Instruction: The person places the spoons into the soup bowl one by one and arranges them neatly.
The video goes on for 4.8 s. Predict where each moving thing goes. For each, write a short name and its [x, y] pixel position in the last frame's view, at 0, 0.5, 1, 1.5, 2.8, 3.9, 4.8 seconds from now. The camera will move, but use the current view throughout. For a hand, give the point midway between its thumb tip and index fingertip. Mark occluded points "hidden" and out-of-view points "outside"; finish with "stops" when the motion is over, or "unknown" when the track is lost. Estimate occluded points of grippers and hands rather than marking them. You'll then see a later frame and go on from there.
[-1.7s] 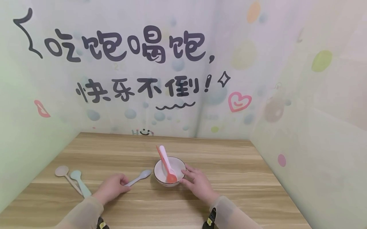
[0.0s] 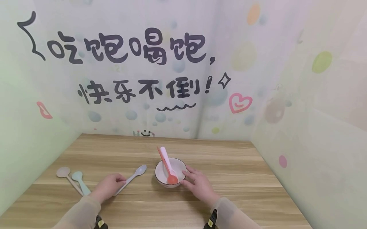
lavender-blue plastic spoon: [131, 179] [131, 178] [130, 178] [130, 177] [138, 168] [154, 169] [159, 172]
left hand: [126, 182] [127, 181] [127, 182] [127, 181] [132, 172] [147, 169] [154, 172]

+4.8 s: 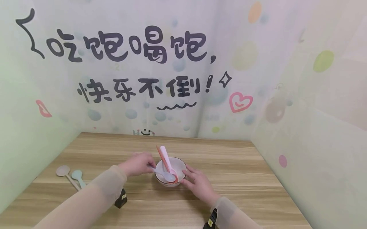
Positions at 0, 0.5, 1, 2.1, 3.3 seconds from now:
lavender-blue plastic spoon: [159, 172] [161, 173] [163, 171] [165, 165] [166, 165]
left hand: [154, 171] [156, 170] [158, 169] [160, 166] [136, 165]

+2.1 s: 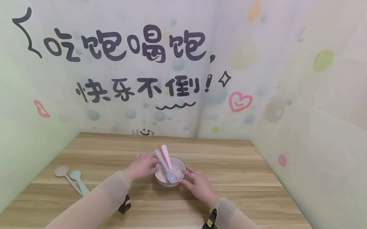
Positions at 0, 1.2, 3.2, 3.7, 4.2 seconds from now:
mint green plastic spoon: [81, 183] [81, 183] [81, 184] [87, 183] [94, 181]
left hand: [159, 166] [135, 165] [85, 182] [90, 181] [97, 179]

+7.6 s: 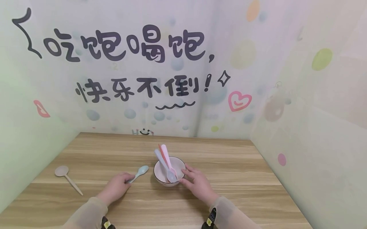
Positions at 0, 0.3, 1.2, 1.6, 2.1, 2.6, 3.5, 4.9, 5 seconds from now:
left hand: [133, 181] [133, 180] [129, 186] [127, 184] [125, 181] [124, 179] [126, 178] stops

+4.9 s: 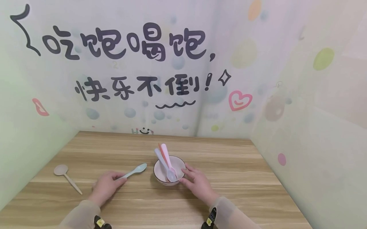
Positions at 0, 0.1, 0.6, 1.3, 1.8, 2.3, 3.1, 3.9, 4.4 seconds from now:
mint green plastic spoon: [130, 174] [130, 174] [129, 170] [133, 166] [141, 164] [149, 166] [156, 168] [160, 170] [162, 170]
left hand: [126, 177] [126, 176] [125, 174] [128, 169] [135, 167] [141, 167] [150, 168] [156, 168] [157, 169]

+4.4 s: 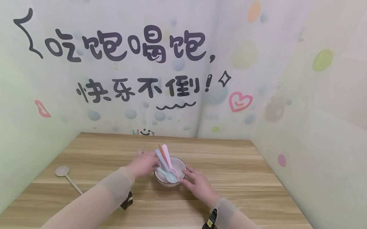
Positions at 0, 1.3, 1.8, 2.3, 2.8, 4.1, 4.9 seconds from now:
left hand: [158, 169] [162, 165] [155, 161] [143, 160] [134, 161] [91, 165] [72, 173]

